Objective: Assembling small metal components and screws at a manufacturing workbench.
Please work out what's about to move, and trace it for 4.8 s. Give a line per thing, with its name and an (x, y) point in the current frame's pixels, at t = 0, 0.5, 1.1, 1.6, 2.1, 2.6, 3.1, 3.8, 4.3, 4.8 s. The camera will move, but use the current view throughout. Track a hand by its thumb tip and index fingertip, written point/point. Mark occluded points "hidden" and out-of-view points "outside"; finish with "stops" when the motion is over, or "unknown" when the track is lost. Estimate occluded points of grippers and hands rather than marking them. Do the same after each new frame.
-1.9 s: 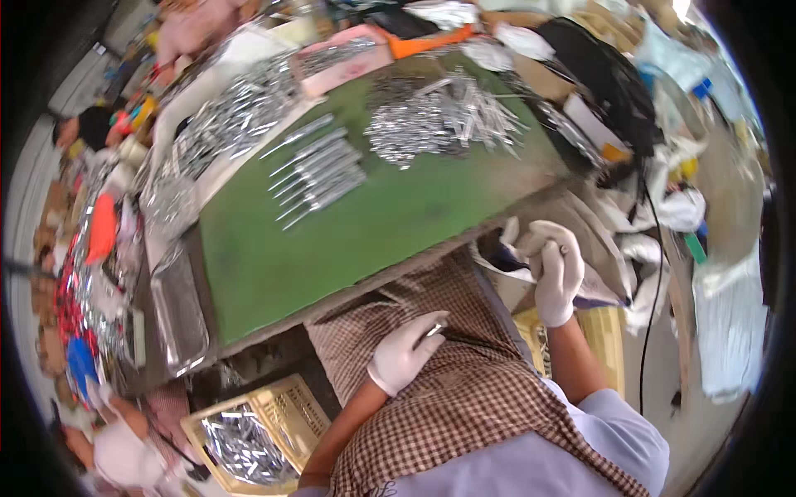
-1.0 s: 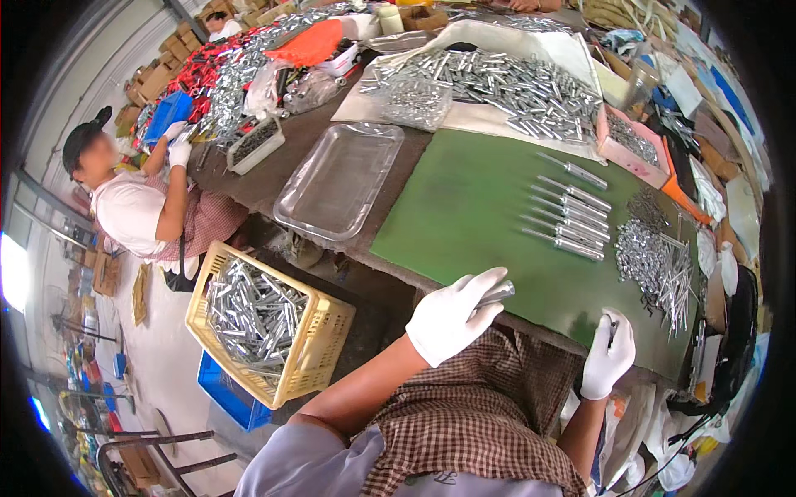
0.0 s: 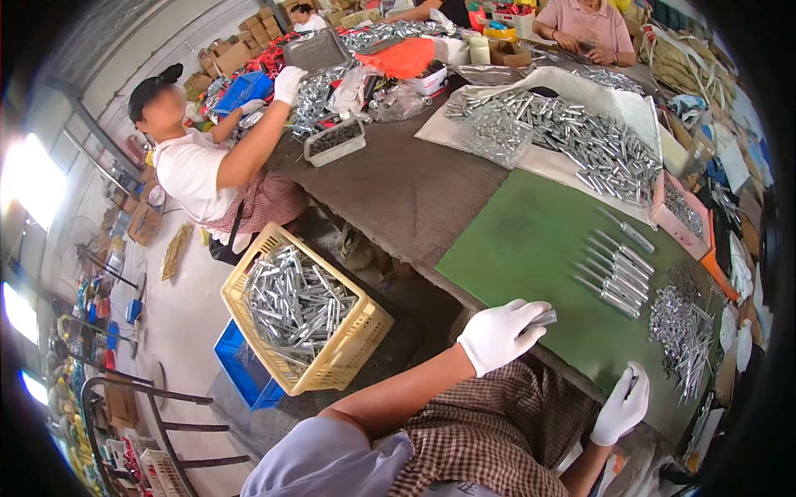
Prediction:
silver metal tube housing: (541, 319) (542, 316) (524, 318) (521, 327) (540, 327) (542, 328) (541, 328) (538, 330) (536, 328) (380, 318)
small metal hand tool: (631, 386) (632, 382) (620, 381) (615, 384) (627, 383) (629, 383) (626, 384) (623, 385) (626, 383) (610, 335)
left hand: (540, 330)/(545, 306) (542, 327)/(547, 305) (531, 324)/(528, 305) (522, 328)/(528, 311) (544, 333)/(542, 311) (544, 334)/(544, 313) (542, 334)/(542, 314) (541, 334)/(542, 314) (539, 335)/(539, 314) (396, 310)/(401, 308)
right hand: (631, 374)/(633, 367) (631, 373)/(633, 365) (618, 371)/(622, 365) (613, 377)/(621, 371) (627, 373)/(629, 365) (629, 372)/(631, 365) (627, 372)/(630, 365) (624, 374)/(627, 366) (626, 372)/(630, 363) (601, 329)/(595, 317)

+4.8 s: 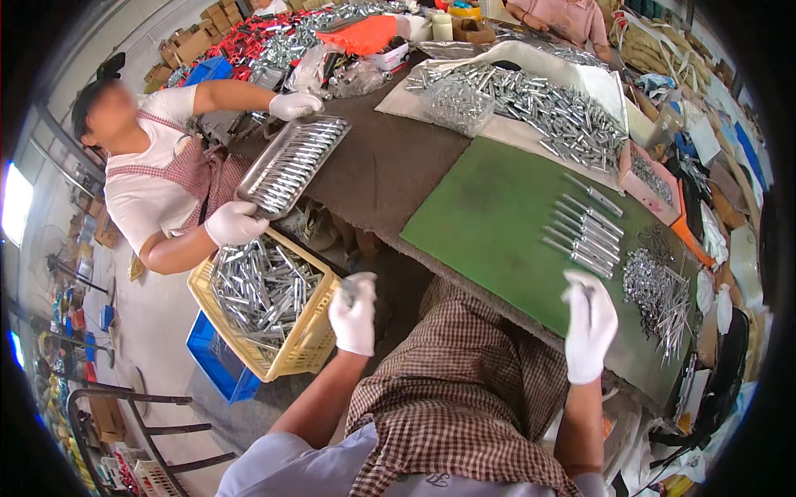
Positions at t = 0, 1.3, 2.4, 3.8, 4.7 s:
silver metal tube housing: (350, 292) (351, 98) (323, 125) (392, 230) (422, 235)
steel tray of metal rods: (294, 165) (351, 147) (377, 159) (487, 209) (495, 198)
left hand: (365, 283)/(370, 280) (353, 106)/(347, 100) (332, 128)/(339, 131) (415, 228)/(413, 224) (443, 230)/(443, 229)
right hand: (577, 290)/(570, 278) (385, 187)/(382, 195) (439, 151)/(441, 155) (517, 139)/(516, 147) (486, 137)/(477, 132)

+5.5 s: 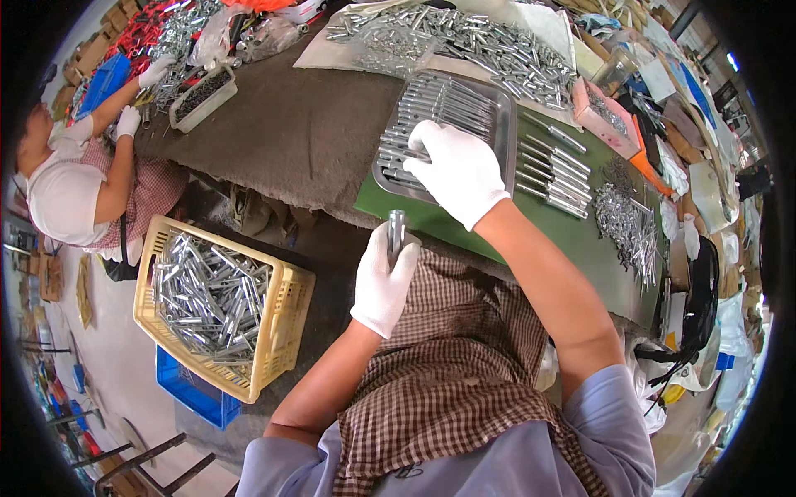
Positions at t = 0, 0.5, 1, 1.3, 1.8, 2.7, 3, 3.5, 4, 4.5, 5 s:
silver metal tube housing: (396, 235) (457, 253) (509, 274) (519, 274) (536, 272) (544, 279) (560, 279) (564, 272) stops
small metal hand tool: hidden (587, 216) (597, 276) (588, 292) (602, 279) (595, 288) (596, 299) (600, 270) (597, 269) (628, 233) (612, 209)
metal plunger rod with cylindrical head: (417, 158) (543, 176) (571, 236) (572, 256) (574, 263) (564, 276) (568, 275) (576, 275) stops
left hand: (408, 246)/(401, 232) (457, 271)/(459, 233) (512, 290)/(515, 254) (521, 291)/(528, 260) (538, 288)/(543, 248) (557, 300)/(542, 228) (562, 311)/(551, 238) (552, 283)/(556, 261) (551, 273)/(572, 259) (549, 272)/(556, 267) (552, 272)/(560, 266)
right hand: (410, 164)/(420, 149) (532, 194)/(536, 143) (555, 253)/(566, 218) (558, 266)/(568, 242) (562, 277)/(566, 251) (563, 292)/(563, 261) (571, 291)/(575, 269) (597, 270)/(578, 258) (590, 268)/(579, 279) (627, 237)/(626, 233) (615, 214)/(614, 207)

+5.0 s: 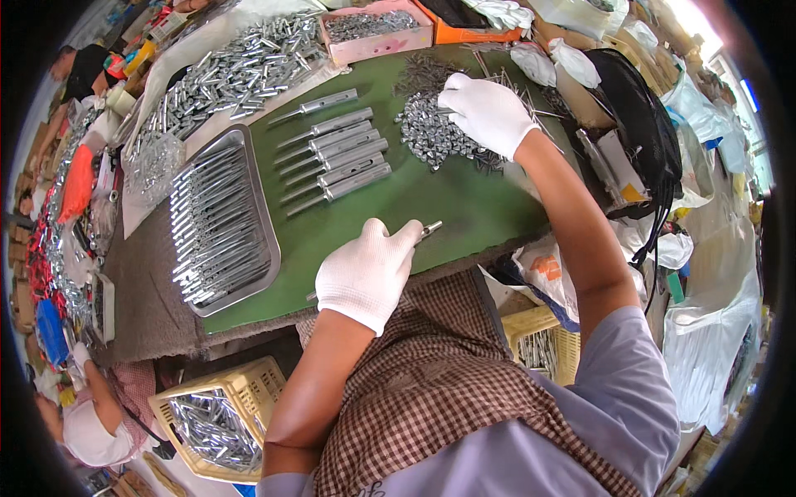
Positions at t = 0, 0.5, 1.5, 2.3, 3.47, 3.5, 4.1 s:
small metal hand tool: (448, 113) (431, 126) (446, 203) (439, 165) (442, 229) (443, 228) (440, 221)
right hand: (454, 116)/(449, 109) (429, 134)/(436, 127) (439, 210)/(438, 195) (437, 177)/(447, 170) (439, 236)/(444, 227) (439, 237)/(445, 228) (435, 233)/(444, 218)

